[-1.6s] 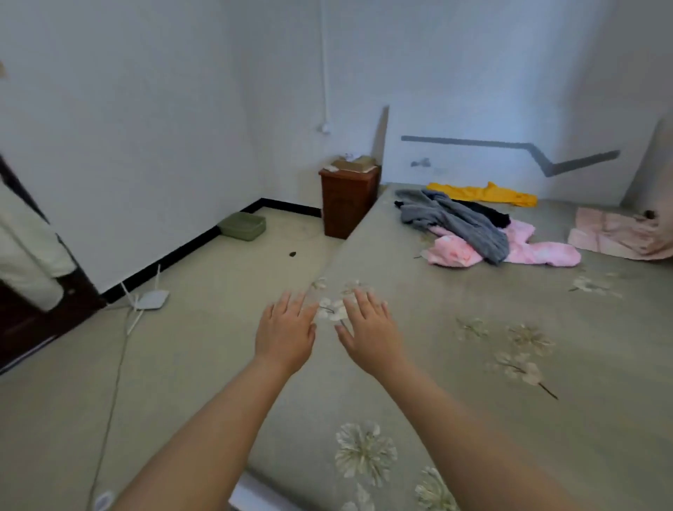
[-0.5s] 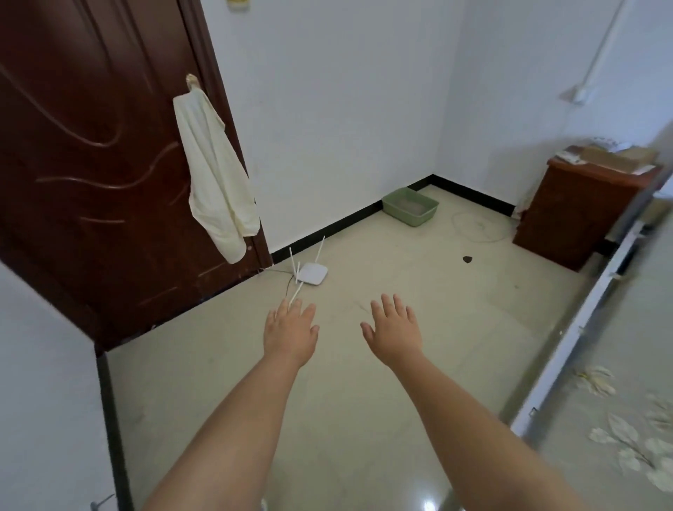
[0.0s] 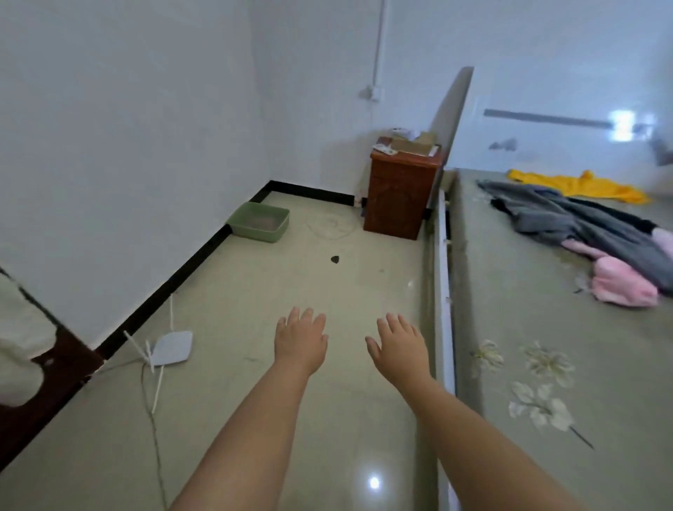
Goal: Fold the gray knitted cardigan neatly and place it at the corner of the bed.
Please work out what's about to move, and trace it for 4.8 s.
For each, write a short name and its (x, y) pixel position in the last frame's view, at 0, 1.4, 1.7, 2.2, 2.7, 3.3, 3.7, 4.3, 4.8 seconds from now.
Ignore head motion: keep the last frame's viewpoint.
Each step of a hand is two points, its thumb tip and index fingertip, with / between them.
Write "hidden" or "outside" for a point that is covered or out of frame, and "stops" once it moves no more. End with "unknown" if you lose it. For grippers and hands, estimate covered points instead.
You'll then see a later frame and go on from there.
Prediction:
gray knitted hooded cardigan: (578, 224) (578, 224) (578, 224) (559, 227) (555, 229) (557, 236) (555, 255) (554, 247) (520, 236)
left hand: (324, 330)/(322, 308) (495, 145)/(496, 146) (505, 156)/(508, 158) (506, 189)/(510, 191) (488, 192)/(486, 196) (482, 207)/(479, 210) (507, 208)/(505, 210) (506, 220)/(505, 222) (476, 196)/(475, 198)
right hand: (367, 335)/(378, 316) (528, 162)/(540, 165) (539, 178)/(548, 184) (523, 196)/(532, 199) (506, 204)/(505, 210) (511, 227)/(517, 220) (519, 230)/(519, 235) (538, 209)/(537, 212) (514, 195)/(514, 199)

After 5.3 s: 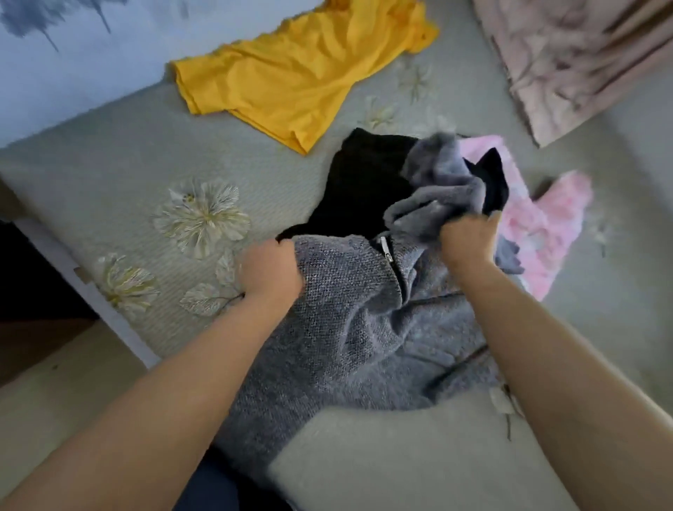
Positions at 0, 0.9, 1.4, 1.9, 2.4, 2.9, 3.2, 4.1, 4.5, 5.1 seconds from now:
gray knitted hooded cardigan: (384, 327) (394, 353) (389, 340) (382, 330) (542, 306) (475, 390) (472, 388) (478, 345) (666, 407) outside
left hand: (289, 256)/(285, 255) (298, 321)/(299, 314) (292, 300)/(274, 298) (316, 221)/(312, 208) outside (554, 335)/(541, 315) (530, 335)/(513, 324) (614, 290)/(579, 263) unknown
right hand: (457, 242)/(454, 242) (389, 310)/(398, 314) (402, 260)/(399, 248) (510, 234)/(504, 241) outside (484, 450)/(480, 448) (446, 459)/(465, 466) (663, 447)/(647, 432) unknown

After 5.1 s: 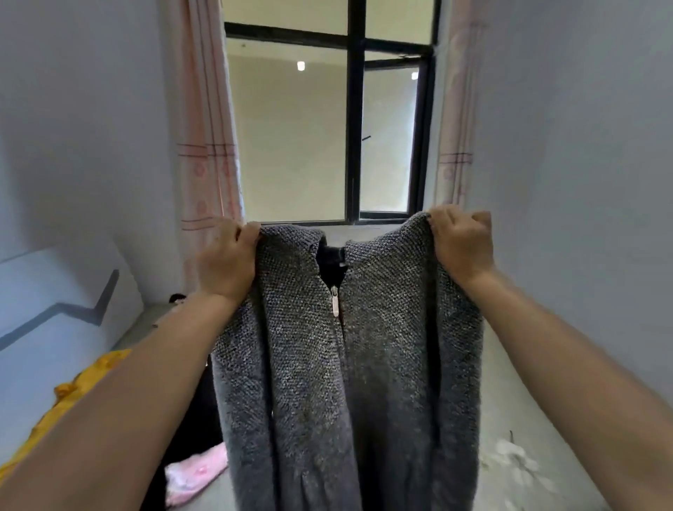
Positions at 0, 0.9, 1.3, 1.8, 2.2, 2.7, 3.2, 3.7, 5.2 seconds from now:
gray knitted hooded cardigan: (352, 385) (423, 387) (408, 376) (396, 401) (404, 424) (408, 408) (424, 405) (418, 412) (440, 431)
left hand: (248, 233)/(250, 231) (369, 341)/(374, 325) (365, 322)/(360, 321) (363, 369)/(359, 357) (393, 428)/(383, 416) (451, 405)/(435, 395) (461, 425)/(446, 418) (436, 510)/(417, 499) (413, 493)/(409, 499)
right hand: (438, 221)/(437, 219) (458, 328)/(453, 324) (428, 314)/(430, 318) (422, 364)/(421, 359) (455, 413)/(448, 403) (493, 370)/(484, 365) (501, 414)/(493, 400) outside/(492, 506) (495, 495)/(492, 498)

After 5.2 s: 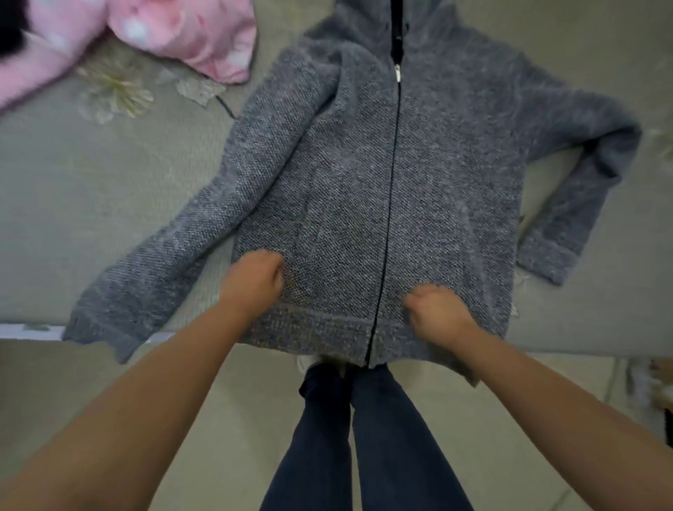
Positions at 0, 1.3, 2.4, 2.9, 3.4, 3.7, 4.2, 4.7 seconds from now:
gray knitted hooded cardigan: (389, 190) (341, 142) (337, 133) (390, 175) (392, 154) (389, 171) (391, 145) (383, 138)
left hand: (278, 267)/(272, 267) (135, 191)/(101, 168) outside (299, 136)/(293, 104) (285, 80)/(295, 64) (301, 79)/(306, 70) outside/(298, 5) (282, 59)/(273, 38)
right hand: (410, 306)/(405, 300) (266, 121)/(272, 100) (338, 127)/(341, 123) (427, 194)/(466, 174) (526, 111)/(516, 134) (475, 132)/(486, 121) (495, 98)/(490, 107) (439, 91)/(455, 72)

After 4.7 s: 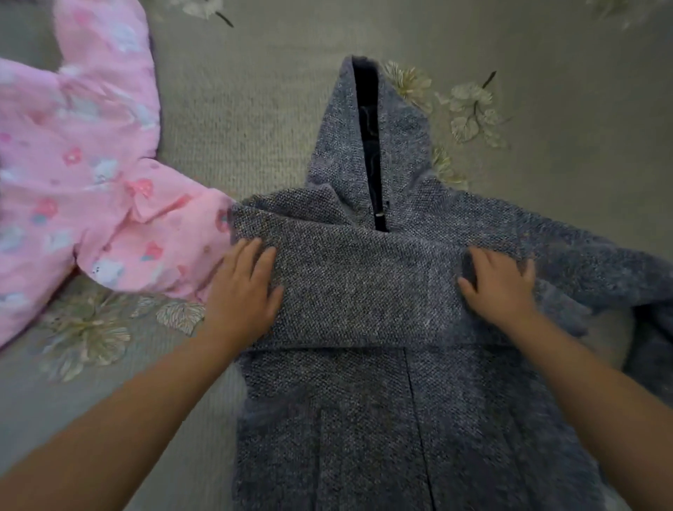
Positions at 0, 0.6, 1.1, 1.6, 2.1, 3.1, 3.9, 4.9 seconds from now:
gray knitted hooded cardigan: (405, 353) (397, 341) (399, 342) (397, 331) (398, 345) (399, 386) (395, 415) (419, 391)
left hand: (273, 284)/(260, 257) (230, 318)/(218, 311) (260, 241)/(258, 226) (261, 237)/(264, 209) (255, 339)/(292, 299) outside outside (545, 472)/(485, 405)
right hand: (459, 274)/(472, 246) (442, 244)/(451, 222) (511, 280)/(530, 260) (513, 266)/(521, 240) (506, 295)/(499, 267) (439, 489)/(448, 428) outside outside

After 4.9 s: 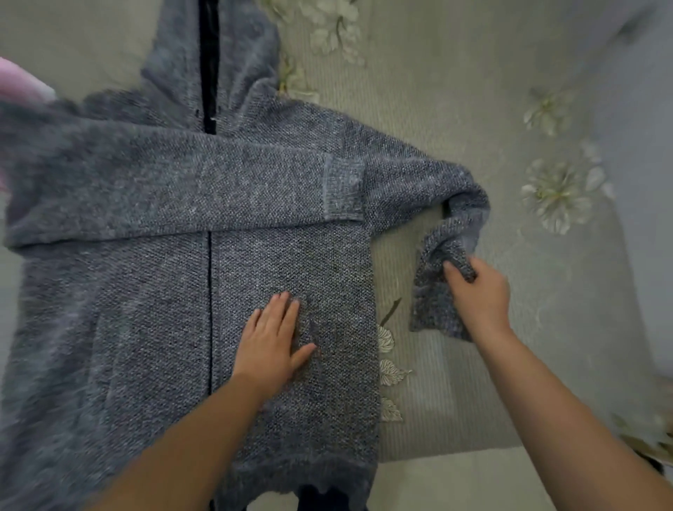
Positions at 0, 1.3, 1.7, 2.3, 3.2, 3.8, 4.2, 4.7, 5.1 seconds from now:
gray knitted hooded cardigan: (210, 263) (186, 253) (191, 255) (205, 235) (197, 193) (166, 239) (200, 283) (207, 288) (206, 338)
left hand: (320, 334)/(292, 289) (25, 215)/(21, 180) (35, 191)/(32, 139) (77, 143)/(81, 135) (113, 133)/(109, 138) (74, 129)/(74, 113) (183, 270)/(193, 228) (179, 495)/(188, 430) (182, 486)/(187, 448)
right hand: (446, 260)/(454, 258) (278, 208)/(277, 186) (280, 221)/(279, 199) (345, 137)/(351, 131) (237, 11)/(252, 22) (260, 216)/(247, 228) (248, 287)/(231, 246) (356, 491)/(356, 434) (272, 465)/(256, 438)

